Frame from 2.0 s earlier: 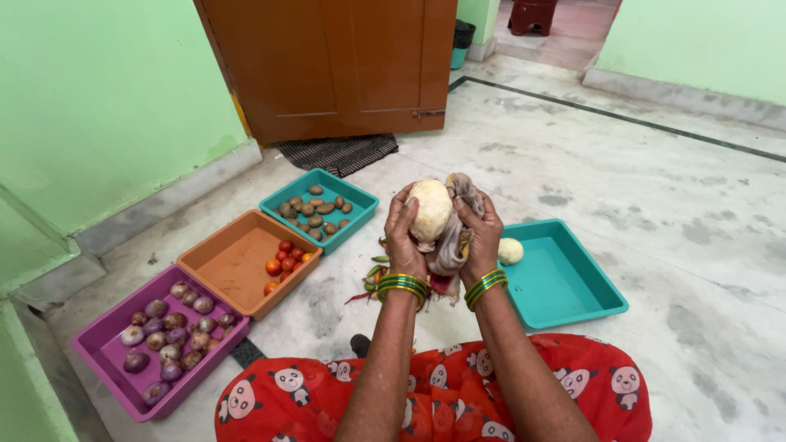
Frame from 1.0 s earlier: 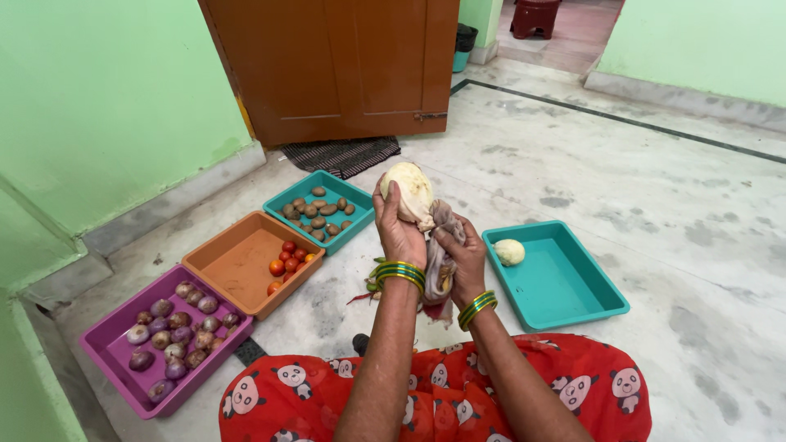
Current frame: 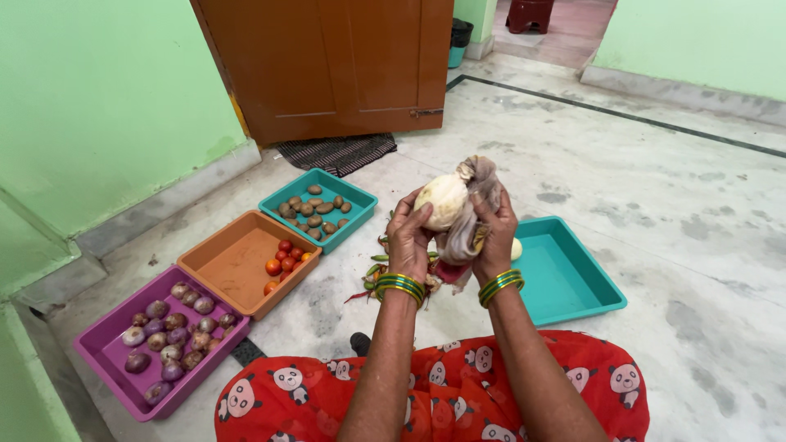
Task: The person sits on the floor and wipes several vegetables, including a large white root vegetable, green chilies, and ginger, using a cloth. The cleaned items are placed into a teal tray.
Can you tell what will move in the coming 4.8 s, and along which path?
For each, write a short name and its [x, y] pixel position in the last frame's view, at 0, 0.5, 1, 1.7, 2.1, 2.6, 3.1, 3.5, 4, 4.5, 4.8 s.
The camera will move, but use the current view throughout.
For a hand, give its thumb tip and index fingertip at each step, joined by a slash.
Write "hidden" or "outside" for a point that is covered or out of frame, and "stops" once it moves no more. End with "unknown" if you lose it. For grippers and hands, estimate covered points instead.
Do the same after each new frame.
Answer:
large white root vegetable: [442, 200] [430, 196] [434, 201] [426, 217] [427, 216] [433, 219] [433, 225] stops
grey and red wiping cloth: [468, 221] [450, 241] [448, 246] [472, 227] [455, 219] [461, 239] [462, 248] stops
left hand: [428, 207]/[424, 190] [417, 204]/[413, 189] [433, 213]/[420, 194] [409, 225]/[410, 211] [409, 227]/[419, 215] [408, 222]/[417, 209] [421, 231]/[415, 218] [417, 226]/[417, 216] [429, 237]/[415, 217] [416, 233]/[415, 221] [410, 231]/[416, 220]
right hand: [477, 196]/[484, 174] [452, 223]/[465, 199] [454, 234]/[460, 212] [485, 212]/[502, 192] [446, 239]/[475, 186] [456, 236]/[469, 206] [460, 237]/[464, 214] [460, 242]/[465, 219] stops

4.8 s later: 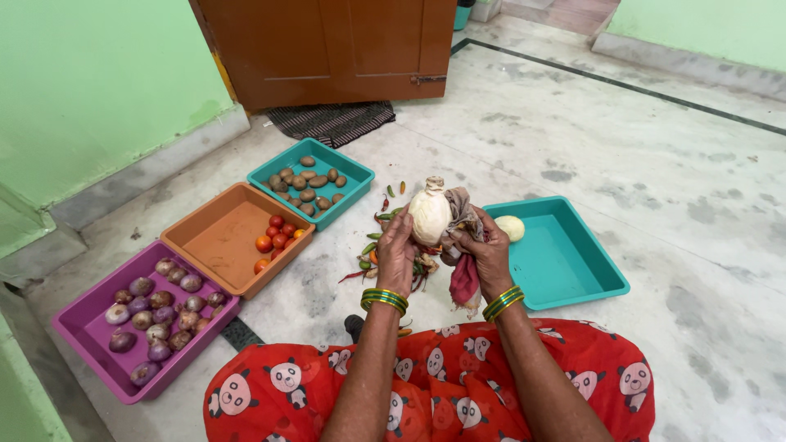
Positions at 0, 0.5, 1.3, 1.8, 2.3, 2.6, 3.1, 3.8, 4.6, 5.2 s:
large white root vegetable: [430, 214] [430, 211] [432, 211] [427, 215] [427, 218] [427, 219] [435, 218] [464, 223] [529, 233] [514, 241]
grey and red wiping cloth: [462, 237] [462, 237] [460, 240] [459, 240] [459, 245] [460, 247] [468, 255] [482, 262] [558, 268] [542, 272]
left hand: [407, 215]/[414, 203] [424, 225]/[417, 203] [414, 218]/[417, 206] [423, 226]/[414, 208] [404, 222]/[416, 210] [403, 221]/[411, 209] [414, 220]/[419, 212] [451, 231]/[451, 230] [494, 223]/[494, 221] [488, 235]/[487, 234]
right hand: [457, 233]/[464, 207] [458, 232]/[465, 206] [458, 233]/[463, 210] [457, 234]/[464, 210] [457, 235]/[458, 214] [460, 236]/[460, 220] [467, 241]/[464, 214] [460, 244]/[481, 230] [526, 249]/[543, 249] [519, 259]/[524, 253]

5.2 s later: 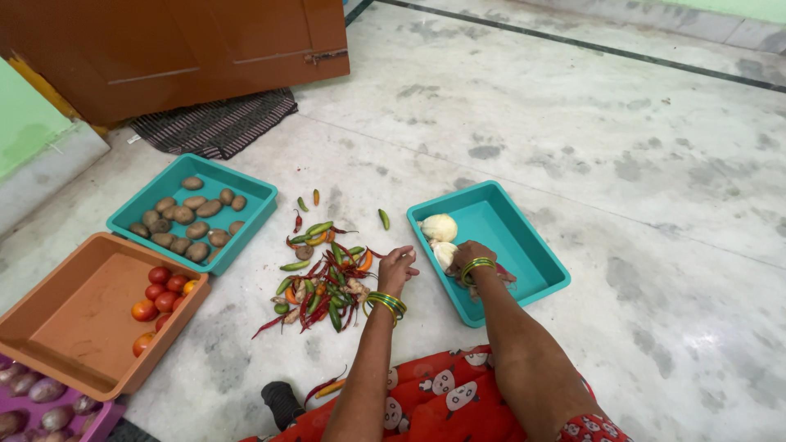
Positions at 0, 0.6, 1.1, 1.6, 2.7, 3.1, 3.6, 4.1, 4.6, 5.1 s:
large white root vegetable: [440, 227] [440, 227] [440, 227] [440, 227] [440, 227] [440, 227] [445, 219] [451, 212] [436, 221] [436, 223]
grey and red wiping cloth: [479, 277] [480, 284] [473, 284] [462, 288] [505, 259] [509, 242] [498, 233] [465, 244] [455, 245] [464, 251]
left hand: [413, 253]/[414, 248] [406, 257]/[406, 252] [402, 262]/[403, 256] [399, 263]/[401, 258] [408, 274]/[407, 268] [431, 281]/[426, 275] [441, 277]/[432, 248] [436, 239]/[424, 217] [429, 240]/[416, 223] [417, 252]/[405, 236]
right hand: [453, 266]/[457, 257] [460, 262]/[467, 242] [452, 259]/[468, 256] [449, 244]/[452, 251] [490, 244]/[486, 232] [480, 233]/[473, 209] [455, 229]/[445, 203] [450, 217]/[462, 210] [445, 211]/[451, 229] [459, 236]/[455, 235]

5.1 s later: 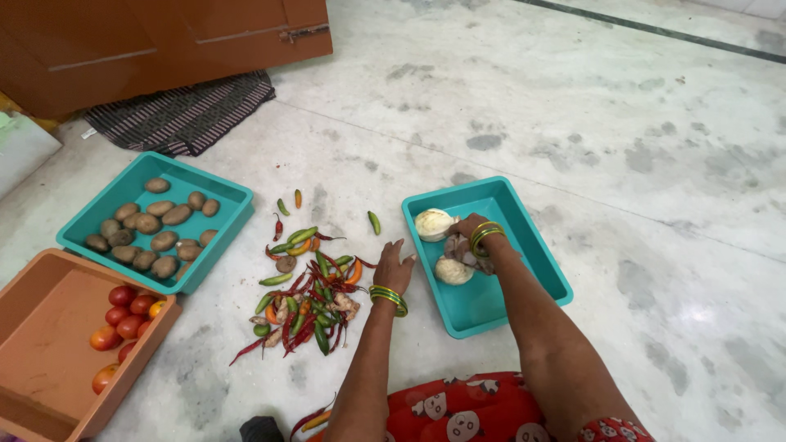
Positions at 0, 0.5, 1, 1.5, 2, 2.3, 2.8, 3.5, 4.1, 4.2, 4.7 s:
large white root vegetable: [453, 270] [453, 270] [450, 285] [452, 257] [450, 257] [450, 257] [450, 257] [440, 245] [444, 264] [447, 268] [438, 297]
large white root vegetable: [434, 225] [441, 230] [441, 230] [441, 230] [441, 230] [432, 229] [431, 224] [422, 216] [430, 232] [432, 236] [428, 264]
grey and red wiping cloth: [464, 252] [491, 257] [497, 273] [466, 289] [496, 269] [479, 247] [480, 239] [482, 219] [475, 247] [475, 250] [471, 276]
teal plastic tray: [486, 255] [486, 255] [486, 255] [486, 255] [486, 255] [486, 255] [486, 255] [470, 242] [464, 257] stops
left hand: [413, 257]/[400, 239] [415, 260]/[404, 244] [419, 261]/[408, 245] [421, 264]/[410, 249] [426, 270]/[420, 250] [435, 283]/[432, 266] [449, 290]/[448, 270] [440, 272]/[434, 262] [431, 291]/[439, 285] [433, 296]/[442, 289] [439, 322]/[423, 319]
right hand: [458, 235]/[454, 234] [470, 249]/[463, 226] [460, 294]/[446, 269] [464, 249]/[461, 265] [470, 249]/[468, 231] [452, 239]/[437, 207] [451, 239]/[442, 206] [437, 226]/[422, 200] [446, 243]/[433, 216] [448, 248]/[435, 222] [444, 276]/[431, 244]

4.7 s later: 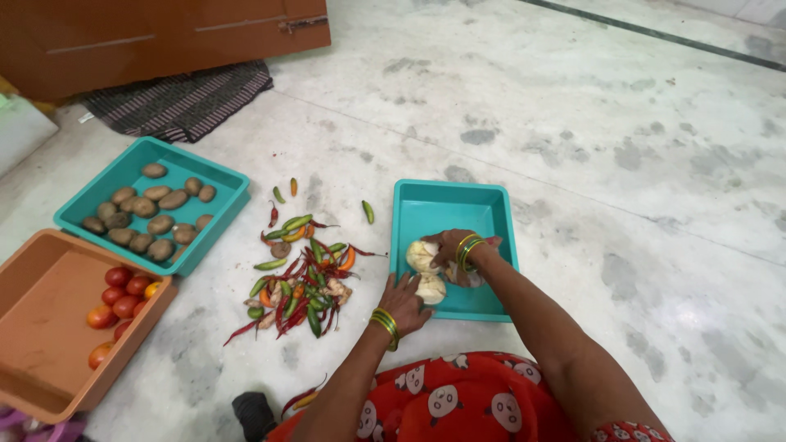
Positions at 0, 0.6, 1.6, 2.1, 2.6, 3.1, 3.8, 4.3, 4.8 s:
grey and red wiping cloth: [463, 269] [467, 269] [354, 288] [370, 275] [339, 312] [366, 292] [370, 264] stops
left hand: [430, 312]/[415, 309] [416, 277]/[410, 268] [314, 281]/[314, 263] [363, 303]/[351, 277] [326, 316]/[313, 295] [354, 295]/[349, 274] [281, 298]/[283, 290] [282, 304]/[278, 291] [285, 282]/[278, 270]
right hand: [436, 268]/[424, 237] [444, 248]/[435, 224] [355, 276]/[352, 238] [380, 254]/[369, 237] [355, 291]/[352, 250] [358, 290]/[354, 267] [365, 259]/[365, 251] [362, 265]/[366, 257] [365, 265]/[368, 257]

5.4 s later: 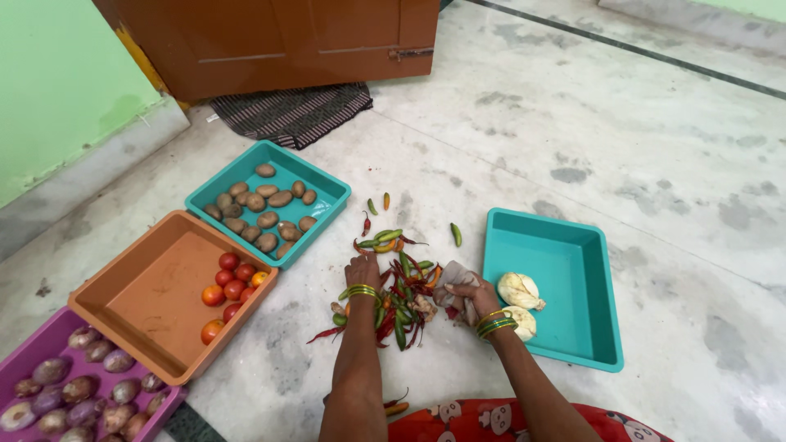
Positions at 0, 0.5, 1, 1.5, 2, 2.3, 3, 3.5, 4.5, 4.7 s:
grey and red wiping cloth: [457, 291] [451, 285] [448, 323] [451, 340] [446, 328] [441, 328] [449, 326] [447, 330] [437, 345] [438, 338]
small round brown vegetable: [379, 259] [392, 258] [419, 305] [420, 314] [417, 307] [409, 306] [418, 312] [418, 303] [394, 299] [399, 305]
left hand: [381, 272]/[371, 256] [386, 264]/[386, 253] [417, 309]/[420, 296] [414, 314]/[414, 305] [411, 315]/[414, 299] [396, 309]/[405, 295] [409, 312]/[412, 302] [417, 318]/[415, 302] [385, 304]/[392, 299] [388, 309]/[390, 299]
right hand: [450, 286]/[450, 277] [444, 288]/[446, 265] [441, 318]/[440, 305] [441, 331]/[443, 330] [436, 319]/[437, 313] [435, 323]/[434, 315] [440, 320]/[437, 309] [441, 324]/[436, 314] [429, 346]/[423, 317] [429, 339]/[427, 312]

